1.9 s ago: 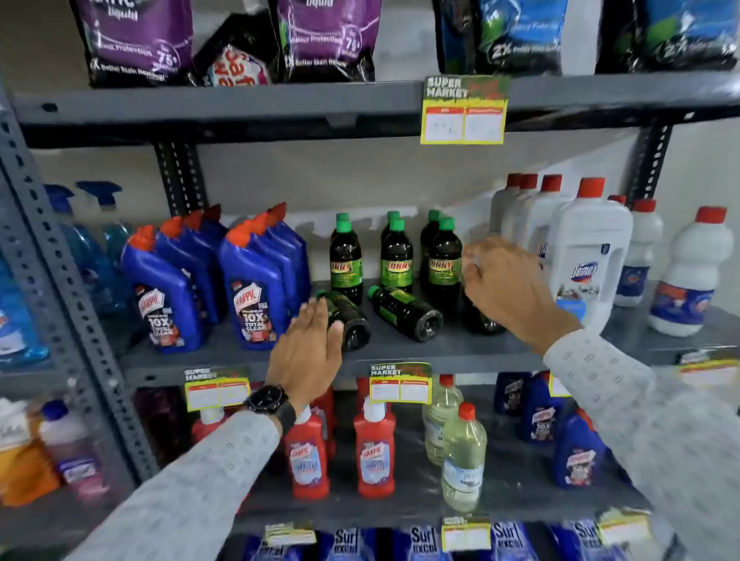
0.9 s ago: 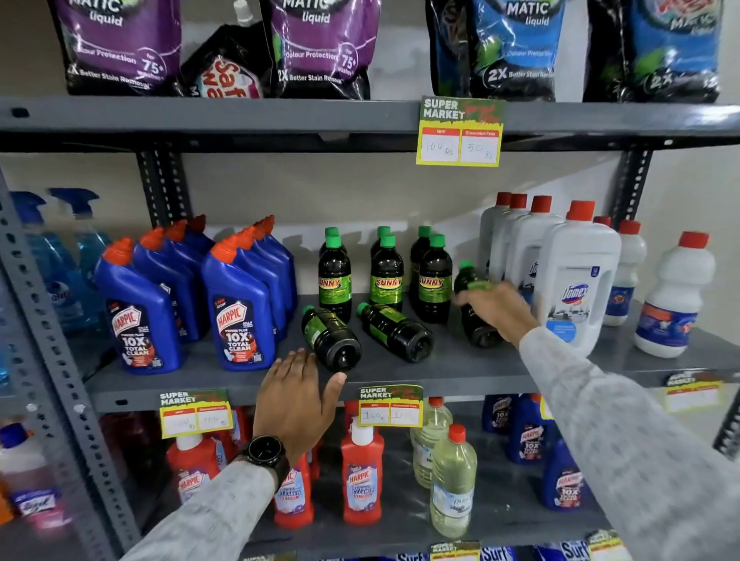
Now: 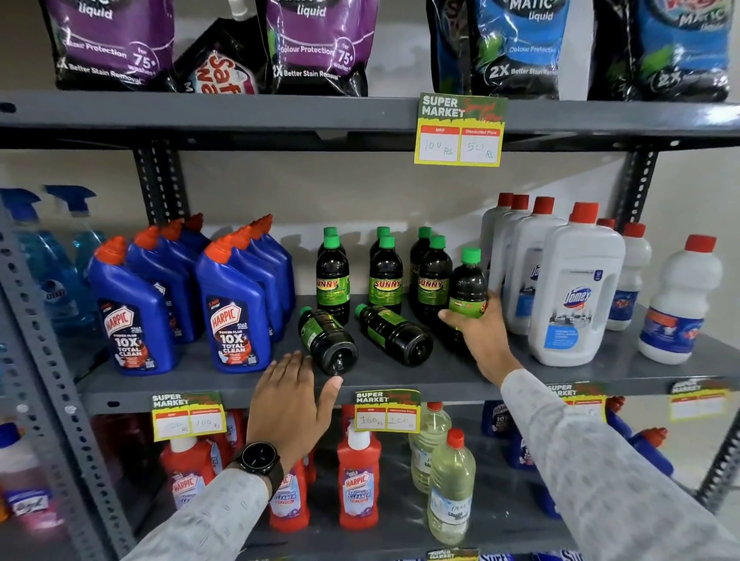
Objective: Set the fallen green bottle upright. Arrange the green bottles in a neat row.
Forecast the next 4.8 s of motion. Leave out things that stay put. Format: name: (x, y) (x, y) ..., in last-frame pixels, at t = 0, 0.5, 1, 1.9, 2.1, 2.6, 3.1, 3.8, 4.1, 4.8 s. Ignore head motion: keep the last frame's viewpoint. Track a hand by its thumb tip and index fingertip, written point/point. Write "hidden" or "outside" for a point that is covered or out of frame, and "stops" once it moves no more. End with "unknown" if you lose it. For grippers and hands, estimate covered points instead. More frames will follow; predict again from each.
dark Sunny bottle with green cap: (394, 333) (394, 333) (394, 333) (394, 333) (394, 333) (391, 326) (416, 303) stops
right hand: (440, 316)/(469, 294) (434, 321)/(457, 299) (438, 324)/(476, 292) (453, 324)/(501, 301) (418, 305)/(431, 296) (373, 329)/(397, 318) (393, 322)/(422, 299) (394, 334)/(417, 309) (399, 337)/(418, 307) (403, 334)/(421, 303)

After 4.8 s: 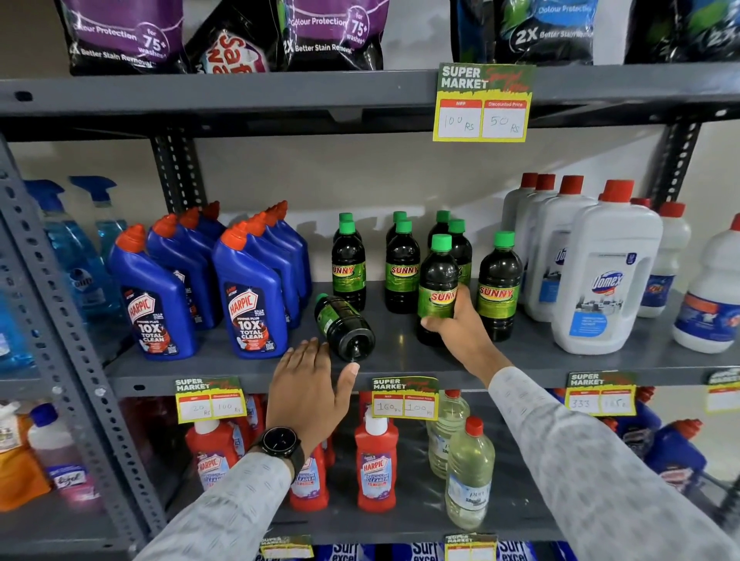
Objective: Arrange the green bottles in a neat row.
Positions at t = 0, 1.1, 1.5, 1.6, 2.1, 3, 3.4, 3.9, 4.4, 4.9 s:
dark Sunny bottle with green cap: (343, 326) (342, 328) (345, 310) (342, 276) (369, 293) (367, 293) stops
left hand: (352, 364)/(322, 355) (352, 364)/(322, 342) (352, 365)/(321, 344) (352, 365)/(321, 344) (353, 363)/(321, 344) (352, 363)/(321, 348) (352, 363)/(323, 347) (353, 362)/(322, 345) (351, 348)/(323, 328) (374, 338)/(352, 300)
right hand: (421, 321)/(439, 289) (318, 307)/(349, 315) (324, 303)/(351, 296) (330, 278)/(355, 275) (349, 309)/(387, 285) (356, 323)/(371, 290) (351, 325)/(370, 292) (347, 328)/(377, 296) (403, 310)/(418, 288) (417, 324)/(440, 294)

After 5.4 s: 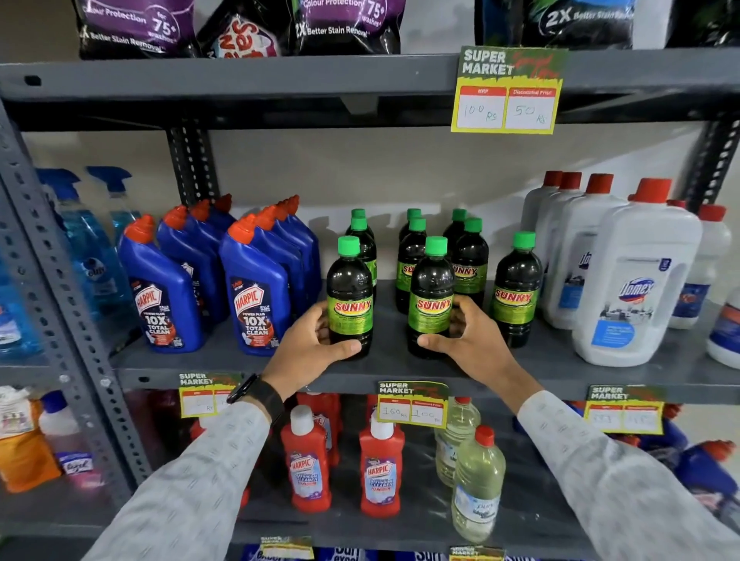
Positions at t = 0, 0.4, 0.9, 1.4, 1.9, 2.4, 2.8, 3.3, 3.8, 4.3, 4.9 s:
dark Sunny bottle with green cap: (516, 291) (516, 291) (517, 291) (516, 293) (505, 298) (500, 302) (492, 302) stops
left hand: (359, 348)/(344, 306) (360, 347)/(342, 302) (408, 329)/(384, 293) (441, 343)/(404, 300) (441, 345)/(412, 300) (440, 346)/(412, 299) (438, 345)/(410, 298) (408, 342)/(394, 314) (369, 337)/(336, 299) (363, 341)/(342, 298) (365, 341)/(338, 291)
right hand: (417, 342)/(439, 302) (415, 346)/(437, 306) (501, 316)/(538, 289) (494, 322)/(530, 298) (491, 338)/(515, 302) (486, 340)/(513, 300) (477, 340)/(505, 301) (495, 326)/(529, 295) (413, 345)/(449, 301) (414, 344)/(441, 302) (409, 346)/(437, 302)

